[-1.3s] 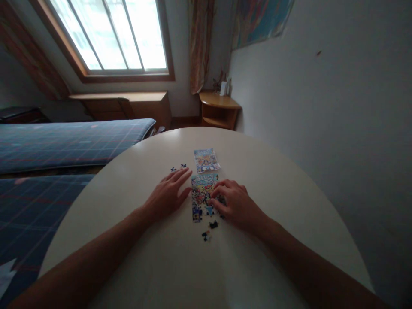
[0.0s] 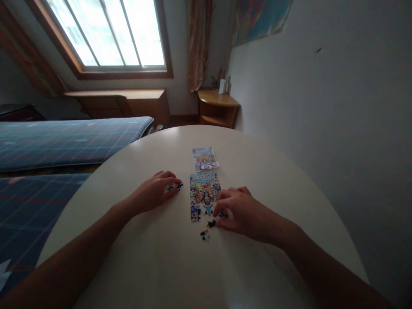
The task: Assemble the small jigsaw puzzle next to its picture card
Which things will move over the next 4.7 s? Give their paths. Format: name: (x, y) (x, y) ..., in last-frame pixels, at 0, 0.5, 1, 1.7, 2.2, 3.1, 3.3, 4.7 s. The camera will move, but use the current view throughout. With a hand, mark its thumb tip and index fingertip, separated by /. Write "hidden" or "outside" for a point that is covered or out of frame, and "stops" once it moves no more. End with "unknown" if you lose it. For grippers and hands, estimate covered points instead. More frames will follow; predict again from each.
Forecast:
blue and white jigsaw piece: (180, 185) (180, 185) (180, 185) (180, 185) (180, 186) (186, 190) (199, 193) (213, 204)
left hand: (178, 189)/(182, 185) (194, 213)/(203, 210) (196, 224)/(209, 221) (178, 185)/(182, 182) (180, 190)/(180, 184) (186, 190)/(185, 189) (196, 196)/(196, 194) (204, 218)/(213, 211)
right hand: (218, 222)/(215, 220) (216, 222)/(214, 220) (214, 217)/(214, 215) (215, 210)/(214, 210) (216, 202)/(216, 203) (216, 200)/(215, 201) (210, 198)/(209, 197) (220, 204)/(212, 204)

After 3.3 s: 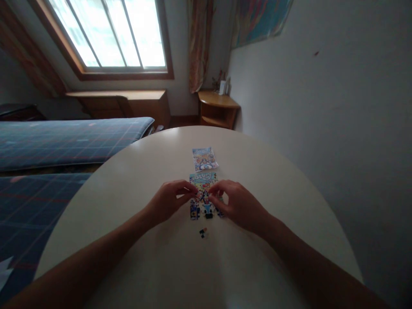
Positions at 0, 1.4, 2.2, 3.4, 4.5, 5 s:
blue and white jigsaw piece: (199, 192) (213, 203) (212, 202) (212, 203) (213, 204) hidden
left hand: (195, 195)/(196, 193) (204, 217)/(212, 210) (203, 217)/(211, 209) (203, 218)/(212, 209) (201, 211)/(209, 200) (172, 192)/(171, 187)
right hand: (210, 197)/(209, 196) (219, 203)/(212, 203) (214, 198)/(214, 201) (218, 201)/(217, 201) (217, 204)/(216, 206) (216, 201)/(214, 204)

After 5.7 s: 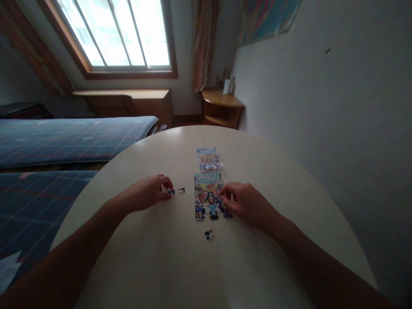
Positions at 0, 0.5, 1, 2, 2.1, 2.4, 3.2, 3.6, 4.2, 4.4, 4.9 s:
blue patterned jigsaw piece: (172, 191) (178, 191) (206, 198) (205, 202) (206, 202) (206, 205) (207, 206) hidden hidden hidden hidden
left hand: (170, 195)/(170, 191) (179, 195)/(177, 193) (203, 199)/(201, 200) (200, 207)/(205, 208) (198, 209)/(205, 209) (195, 212)/(207, 210) (197, 214)/(209, 212) (200, 218)/(207, 215) (188, 209)/(200, 207) (188, 209)/(201, 207) (185, 196)/(188, 192)
right hand: (222, 197)/(219, 200) (222, 197)/(220, 200) (207, 205)/(206, 196) (209, 208)/(205, 202) (211, 206)/(207, 201) (216, 210)/(212, 201) (217, 219)/(207, 210) (217, 217)/(207, 211) (214, 221)/(204, 202) stops

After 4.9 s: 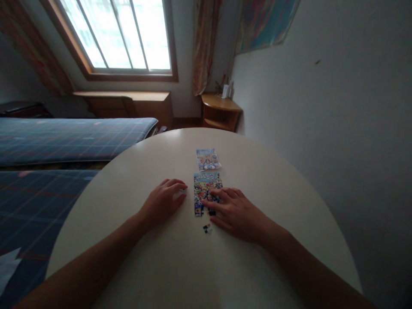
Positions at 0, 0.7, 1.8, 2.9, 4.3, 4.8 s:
black and white jigsaw piece: (183, 191) (182, 191) (200, 203) (206, 208) (206, 210) hidden
left hand: (185, 194)/(188, 190) (179, 190)/(181, 191) (202, 205)/(203, 201) (201, 212)/(205, 206) (199, 220)/(208, 215) (198, 221)/(209, 218)
right hand: (212, 217)/(202, 202) (217, 215)/(208, 200) (203, 209)/(198, 202) (214, 205)/(209, 204) (213, 219)/(212, 215) (210, 232)/(208, 224)

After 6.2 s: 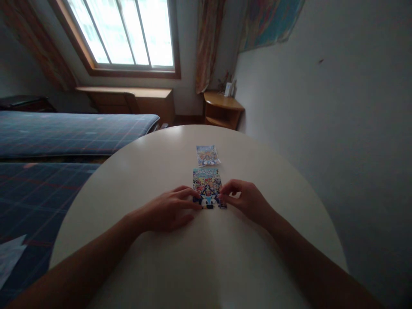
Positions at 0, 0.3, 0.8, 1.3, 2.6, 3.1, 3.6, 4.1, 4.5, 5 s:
black, white and orange jigsaw piece: (219, 197) (217, 197) (217, 199) (216, 204) (215, 205) (216, 206) (216, 206) (216, 206) (216, 206) hidden
left hand: (191, 217)/(206, 210) (192, 220)/(206, 211) (191, 218)/(204, 211) (191, 218)/(204, 211) (191, 219)/(204, 211) (192, 218)/(204, 211) (192, 213)/(204, 207) (189, 216)/(204, 199) (189, 215)/(203, 200) (185, 196)/(199, 187)
right hand: (219, 196)/(221, 196) (215, 197)/(216, 197) (220, 199)/(218, 197) (216, 208)/(216, 204) (221, 210)/(217, 211) (222, 212)/(218, 213) (220, 204)/(216, 196) (222, 205)/(215, 193) (221, 207)/(214, 199) (197, 228)/(193, 200)

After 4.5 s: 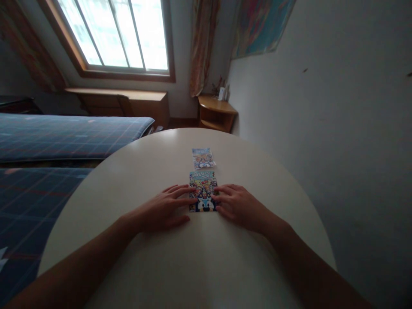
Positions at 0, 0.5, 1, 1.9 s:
small colorful jigsaw puzzle: (203, 191) (207, 189) (232, 182) (237, 163)
left hand: (186, 217)/(200, 202) (181, 198)/(196, 189) (180, 193)/(189, 181) (189, 191)/(187, 173)
right hand: (217, 208)/(211, 200) (194, 230)/(189, 203) (211, 216)/(214, 192) (223, 182)/(226, 172)

